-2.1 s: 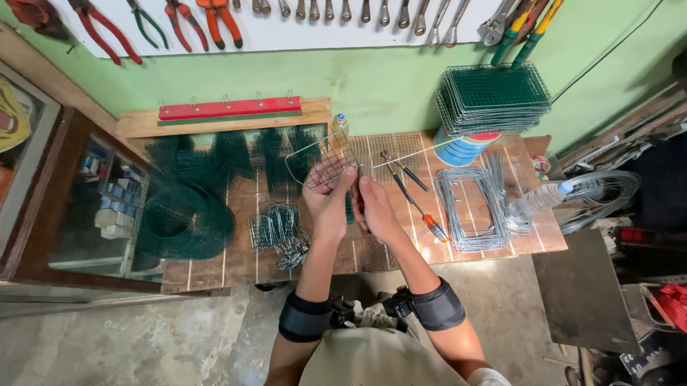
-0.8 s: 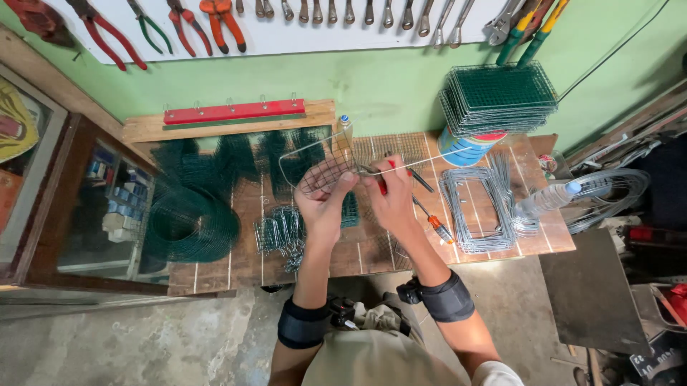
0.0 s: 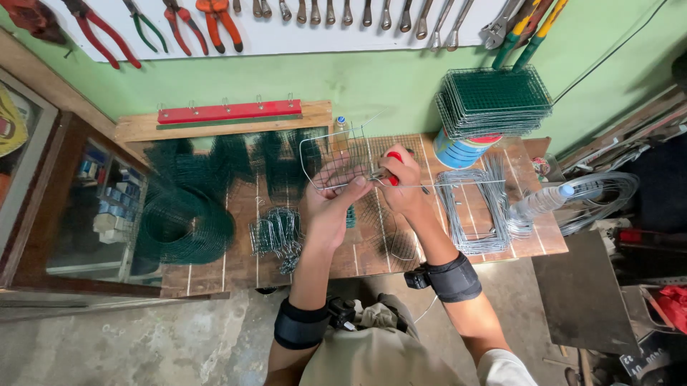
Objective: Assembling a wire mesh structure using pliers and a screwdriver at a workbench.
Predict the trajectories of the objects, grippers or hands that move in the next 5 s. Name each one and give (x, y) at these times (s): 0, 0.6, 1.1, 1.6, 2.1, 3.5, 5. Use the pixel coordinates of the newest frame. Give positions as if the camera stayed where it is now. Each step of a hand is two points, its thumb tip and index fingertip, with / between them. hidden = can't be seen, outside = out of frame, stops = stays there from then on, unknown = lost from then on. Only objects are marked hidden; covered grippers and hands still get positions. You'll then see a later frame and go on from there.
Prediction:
bent wire frame with mesh panel: (337, 159) (334, 164) (338, 168) (337, 174) (335, 175) (331, 168) (379, 138)
small red-handled pliers: (388, 168) (382, 180) (383, 183) (380, 185) (377, 185) (390, 181) (418, 165)
left hand: (360, 180)/(349, 155) (359, 181)/(347, 163) (364, 184)/(352, 164) (363, 185)/(357, 172) (362, 187)/(357, 173) (350, 190)/(340, 165) (399, 153)/(388, 141)
right hand: (371, 179)/(379, 166) (368, 183)/(372, 176) (373, 182)/(373, 178) (372, 186)/(370, 178) (371, 186)/(369, 180) (369, 192)/(379, 170) (407, 165)/(415, 162)

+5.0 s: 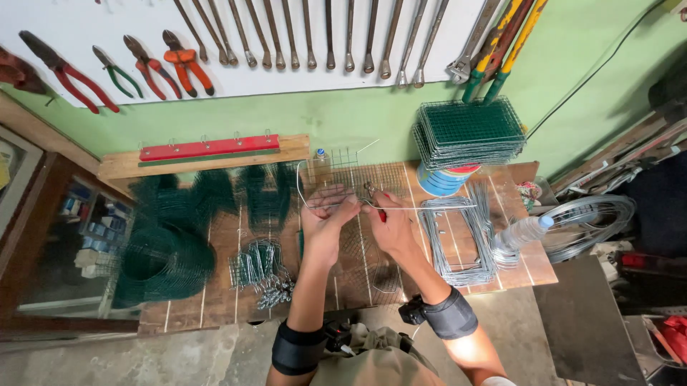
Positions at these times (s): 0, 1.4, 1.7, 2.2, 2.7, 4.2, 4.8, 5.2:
bent wire frame with mesh panel: (335, 182) (378, 182) (367, 173) (379, 175) (376, 176) (378, 180) stops
small red-handled pliers: (377, 207) (421, 208) (405, 213) (392, 218) (386, 219) (425, 208) (420, 218) (418, 221)
left hand: (352, 199)/(343, 186) (365, 211)/(360, 181) (363, 205)/(350, 178) (374, 209)/(366, 180) (372, 212)/(363, 185) (364, 212)/(356, 178) (383, 212)/(379, 181) (382, 214)/(376, 186)
right hand: (365, 207)/(374, 203) (426, 192)/(414, 190) (393, 204)/(385, 207) (384, 213)/(383, 226) (381, 214)/(377, 233) (414, 198)/(408, 188) (412, 204)/(408, 195) (412, 207)/(406, 196)

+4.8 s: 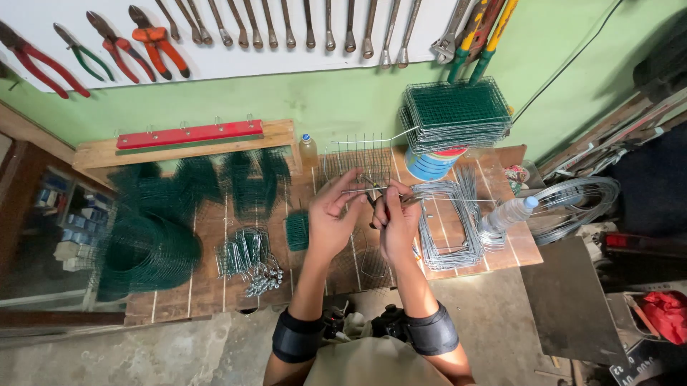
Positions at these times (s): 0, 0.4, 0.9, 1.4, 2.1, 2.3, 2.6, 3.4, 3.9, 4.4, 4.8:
bent wire frame with mesh panel: (361, 167) (360, 170) (360, 173) (356, 167) (352, 179) (352, 185) (348, 190) (352, 178) stops
small red-handled pliers: (400, 205) (399, 208) (391, 208) (370, 210) (369, 205) (366, 207) (362, 209) (383, 198) (377, 204) (371, 203) (387, 196)
left hand: (362, 200)/(356, 169) (361, 203)/(353, 174) (359, 199)/(358, 184) (359, 196)/(356, 174) (359, 193)/(361, 182) (355, 198)/(364, 188) (351, 194)/(359, 185) (359, 207)/(355, 179) (361, 202)/(357, 182) (354, 198)/(354, 189) (357, 202)/(353, 178)
right hand: (393, 191)/(388, 182) (392, 195)/(386, 183) (379, 196)/(371, 204) (375, 198)/(362, 217) (376, 197)/(364, 221) (374, 197)/(365, 222) (370, 196)/(361, 222) (369, 206)/(377, 198) (373, 201)/(374, 202) (369, 202)/(373, 218) (370, 208)/(382, 192)

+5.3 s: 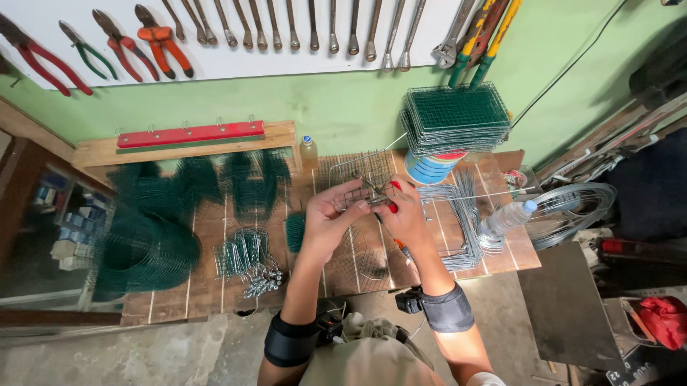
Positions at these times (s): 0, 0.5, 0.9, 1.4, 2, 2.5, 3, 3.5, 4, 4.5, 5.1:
bent wire frame with mesh panel: (356, 182) (344, 168) (345, 168) (340, 185) (310, 179) (309, 181) (310, 183) (299, 177) (301, 176) (301, 179) (300, 183)
small red-handled pliers: (388, 199) (376, 205) (397, 193) (390, 171) (356, 187) (346, 186) (352, 184) (349, 194) (349, 194) (337, 200) (334, 206)
left hand: (362, 205)/(360, 180) (347, 196)/(341, 175) (348, 196)/(336, 167) (337, 197)/(332, 170) (317, 193)/(309, 161) (316, 195)/(306, 171) (307, 191)/(288, 166) (303, 203)/(268, 163) (302, 208)/(285, 173) (294, 213)/(281, 183) (288, 216)/(278, 185)
right hand: (370, 207)/(386, 191) (359, 209)/(365, 192) (381, 182)/(374, 185) (372, 163)/(363, 162) (340, 180)/(339, 187) (337, 185)/(335, 171) (338, 177)/(340, 163) (333, 187)/(328, 180) (336, 186)/(328, 186) (323, 192)/(324, 201) (322, 198)/(317, 205)

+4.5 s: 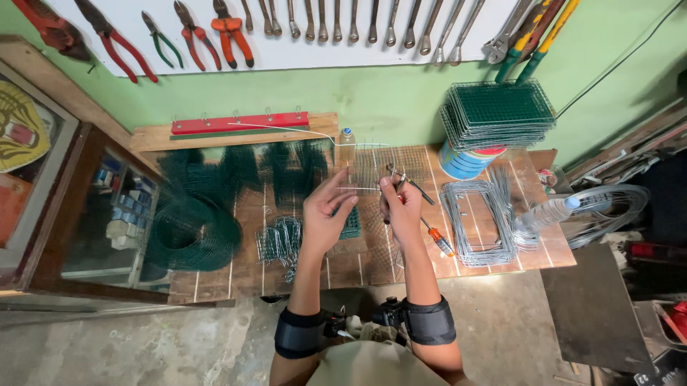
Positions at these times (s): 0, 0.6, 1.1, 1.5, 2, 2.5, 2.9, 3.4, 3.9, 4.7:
bent wire frame with mesh panel: (363, 167) (362, 171) (362, 171) (365, 172) (368, 186) (372, 186) (367, 187) (362, 185) (360, 171) (362, 172)
small red-handled pliers: (396, 190) (392, 195) (392, 195) (395, 198) (407, 194) (409, 199) (406, 198) (401, 199) (384, 200) (389, 196)
right hand: (384, 181)/(382, 190) (381, 186)/(374, 193) (382, 187)/(377, 190) (384, 187)/(380, 194) (401, 179)/(393, 173) (402, 182)/(404, 174) (398, 182)/(397, 170) (391, 184)/(390, 169) (370, 190)/(375, 203) (377, 188)/(372, 195)

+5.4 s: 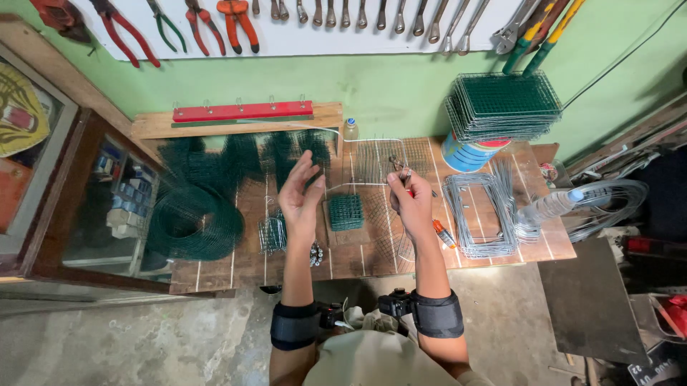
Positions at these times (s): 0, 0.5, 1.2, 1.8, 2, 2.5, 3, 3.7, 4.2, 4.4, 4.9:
bent wire frame with mesh panel: (376, 162) (349, 161) (348, 159) (349, 163) (349, 175) (353, 166) (360, 177) (356, 168) (353, 166) (352, 168) (355, 177)
small red-handled pliers: (405, 184) (370, 206) (360, 199) (359, 198) (362, 198) (375, 194) (386, 198) (367, 201) (377, 200) (376, 199) (362, 204)
left hand: (320, 181)/(308, 157) (342, 185)/(335, 159) (348, 185)/(340, 161) (349, 186)/(347, 165) (345, 185)/(355, 177) (352, 192)/(346, 168) (362, 201)/(363, 176) (356, 193)/(352, 173) (351, 194)/(344, 167) (352, 192)/(346, 170) (350, 193)/(350, 184)
right hand: (391, 177)/(397, 190) (362, 198)/(358, 208) (363, 189)/(365, 206) (363, 187)/(367, 210) (364, 186)/(365, 211) (365, 192)/(368, 189) (371, 205)/(379, 192) (364, 196)/(366, 211) (364, 202)/(366, 189) (364, 198)/(366, 189) (364, 193)/(355, 206)

